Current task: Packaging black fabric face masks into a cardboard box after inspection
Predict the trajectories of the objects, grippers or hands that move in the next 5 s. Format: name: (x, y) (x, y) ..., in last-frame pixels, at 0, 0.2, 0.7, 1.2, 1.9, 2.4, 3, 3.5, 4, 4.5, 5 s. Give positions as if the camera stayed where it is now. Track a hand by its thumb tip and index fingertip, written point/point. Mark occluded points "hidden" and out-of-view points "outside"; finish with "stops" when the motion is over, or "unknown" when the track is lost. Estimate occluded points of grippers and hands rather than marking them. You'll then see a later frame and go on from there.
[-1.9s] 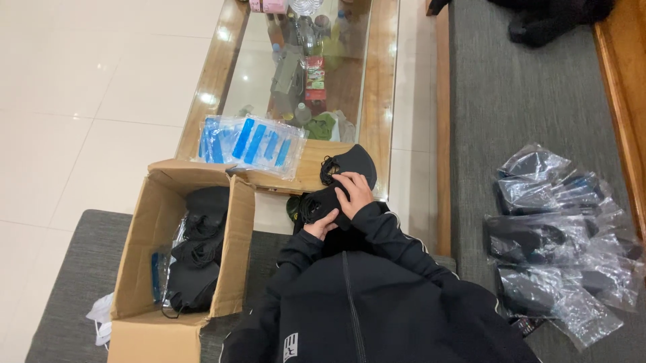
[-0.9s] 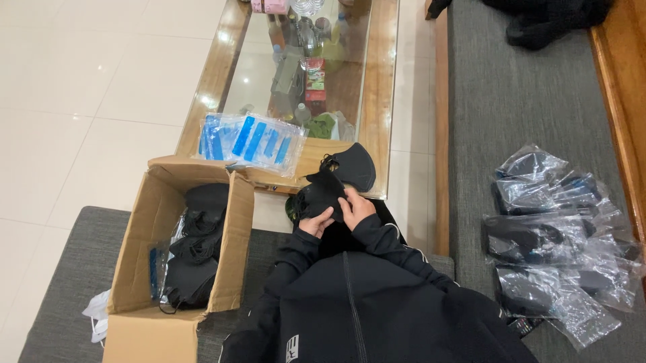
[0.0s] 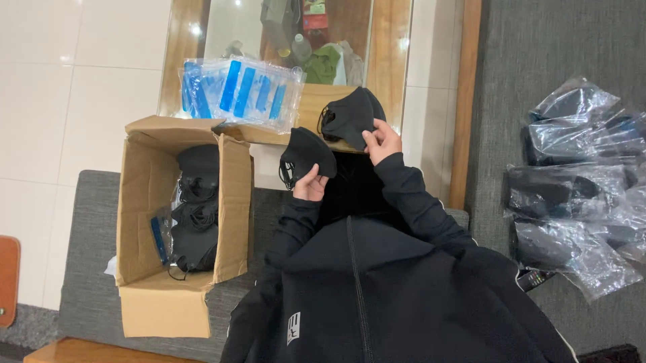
bunch of black face masks: (307, 157) (314, 158) (326, 160) (331, 161) (328, 168) (323, 166) (317, 156) (321, 157) (323, 160) (324, 161) (329, 161)
black fabric face mask: hidden hidden hidden hidden hidden (329, 152) (355, 116) stops
left hand: (315, 164)/(319, 156) (316, 156)/(325, 158) (334, 167)/(338, 160) (339, 167)/(337, 161) (347, 172)/(344, 165) (334, 162)/(333, 158) (321, 162)/(330, 158) (324, 160)/(329, 154) (326, 159)/(333, 158) (329, 163)/(336, 160) (331, 158)/(338, 161)
right hand: (366, 132)/(368, 122) (372, 130)/(380, 117) (375, 130)/(376, 112) (365, 132)/(366, 118) (337, 147)/(340, 144) (338, 165)/(335, 159) (370, 131)/(373, 123) (374, 130)/(383, 115) (373, 134)/(382, 109) (373, 133)/(377, 116) (363, 133)/(368, 114)

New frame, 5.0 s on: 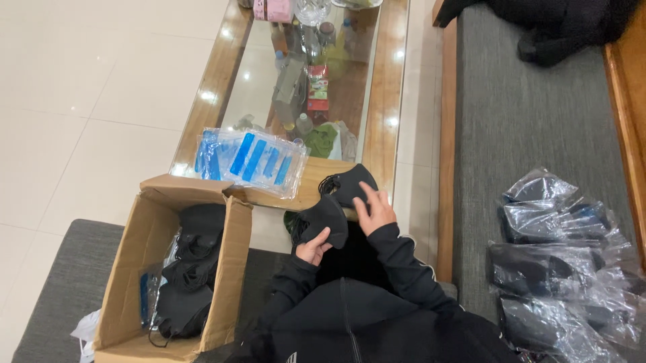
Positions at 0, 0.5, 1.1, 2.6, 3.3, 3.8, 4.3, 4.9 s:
bunch of black face masks: (323, 222) (324, 223) (321, 231) (315, 225) (317, 223) (309, 221) (312, 222) (317, 222)
black fabric face mask: hidden hidden hidden (323, 216) (322, 215) (345, 188) stops
left hand: (325, 219)/(331, 223) (330, 226)/(339, 234) (340, 229)/(335, 231) (328, 227)/(330, 223) (327, 224)/(329, 223) (315, 226)/(322, 221) (312, 219)/(324, 222) (320, 223)/(330, 227)
right hand: (356, 199)/(360, 183) (334, 222)/(337, 195) (334, 215)/(331, 204) (333, 224)/(336, 216) (335, 223)/(331, 218) (363, 201)/(363, 195) (364, 199)/(372, 187) (363, 198)/(366, 184)

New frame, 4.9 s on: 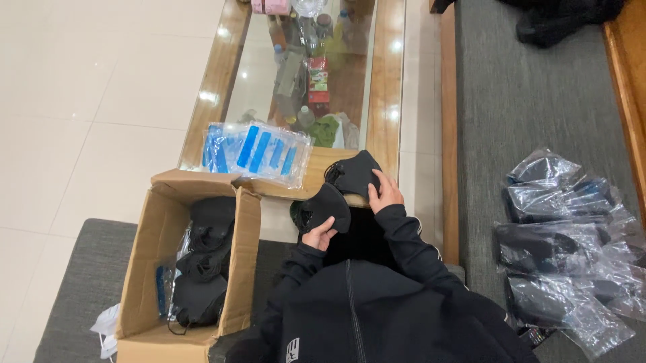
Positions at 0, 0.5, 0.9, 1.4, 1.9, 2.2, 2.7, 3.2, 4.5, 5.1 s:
black fabric face mask: hidden hidden hidden hidden hidden (329, 207) (325, 205) (330, 205) (348, 171) (355, 173)
left hand: (329, 210)/(338, 215) (332, 208)/(339, 207) (333, 220)/(335, 208) (337, 221)/(335, 220) (345, 224)/(335, 213) (335, 218)/(326, 211) (335, 215)/(330, 208) (335, 218)/(333, 213) (324, 213)/(334, 215) (327, 209)/(337, 209)
right hand: (370, 184)/(373, 170) (369, 184)/(372, 169) (358, 184)/(361, 169) (337, 202)/(337, 180) (337, 206)/(338, 204) (336, 217)/(336, 207) (341, 212)/(341, 204) (338, 219)/(335, 210) (363, 186)/(368, 175) (371, 186)/(379, 171)

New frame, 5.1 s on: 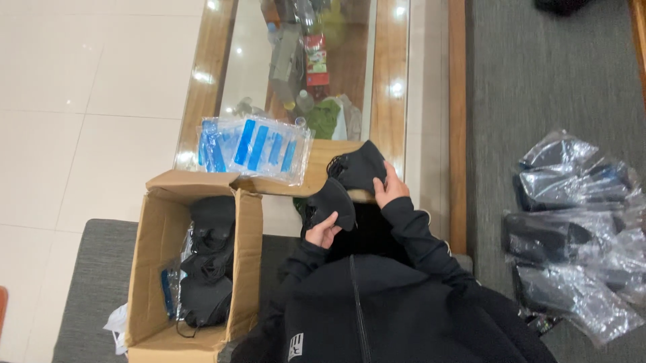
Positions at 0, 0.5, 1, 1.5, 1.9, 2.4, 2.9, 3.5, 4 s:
left hand: (331, 204)/(341, 204) (338, 211)/(339, 202) (338, 211)/(338, 202) (335, 208)/(339, 200) (344, 214)/(342, 205) (345, 219)/(342, 217) (348, 218)/(341, 208) (347, 216)/(337, 205) (338, 210)/(339, 209)
right hand: (375, 179)/(384, 163) (377, 177)/(382, 158) (376, 178)/(382, 159) (338, 208)/(345, 178) (345, 205)/(348, 180) (345, 197)/(341, 182) (341, 201)/(342, 196) (340, 207)/(337, 195) (343, 210)/(340, 202)

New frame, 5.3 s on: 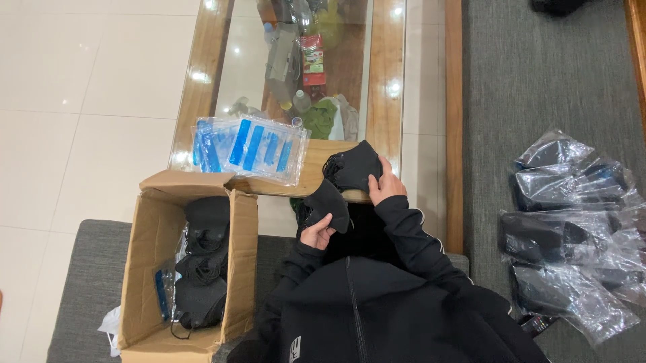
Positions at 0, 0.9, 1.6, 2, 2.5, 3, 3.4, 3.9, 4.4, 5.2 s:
black fabric face mask: hidden hidden hidden (325, 196) (328, 198) (335, 172) (353, 166) (354, 166) stops
left hand: (324, 211)/(333, 209) (342, 214)/(340, 219) (340, 209)/(342, 211) (328, 204)/(334, 205) (334, 215)/(335, 211) (332, 212)/(330, 212) (331, 220)/(328, 209) (333, 209)/(341, 215) (336, 216)/(340, 213) (343, 222)/(345, 229)
right hand: (372, 176)/(381, 157) (336, 199)/(333, 179) (336, 198)/(332, 193) (337, 212)/(334, 201) (339, 193)/(338, 186) (347, 184)/(353, 176) (369, 171)/(377, 165) (371, 170)/(375, 157) (337, 196)/(341, 174) (338, 198)/(333, 181)

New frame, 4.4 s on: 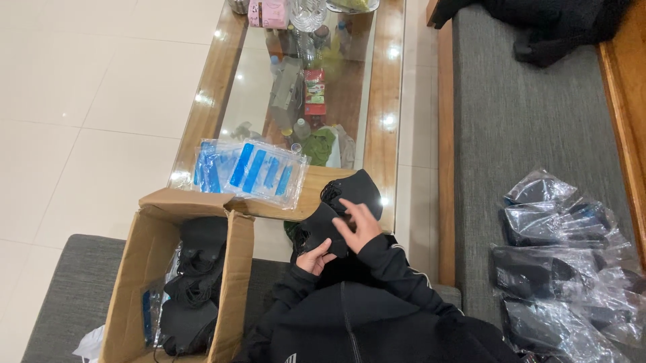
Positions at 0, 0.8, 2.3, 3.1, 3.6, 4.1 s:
black fabric face mask: hidden hidden (323, 222) (352, 196) (358, 198) (358, 198)
left hand: (331, 241)/(335, 238) (337, 248)/(339, 255) (334, 238)/(328, 230) (327, 246)/(323, 238) (329, 242)/(336, 234) (332, 244)/(336, 235)
right hand: (333, 221)/(338, 200) (334, 223)/(330, 206) (335, 230)/(330, 225) (369, 205)/(377, 198) (390, 249)/(397, 229) (479, 287)/(487, 299)

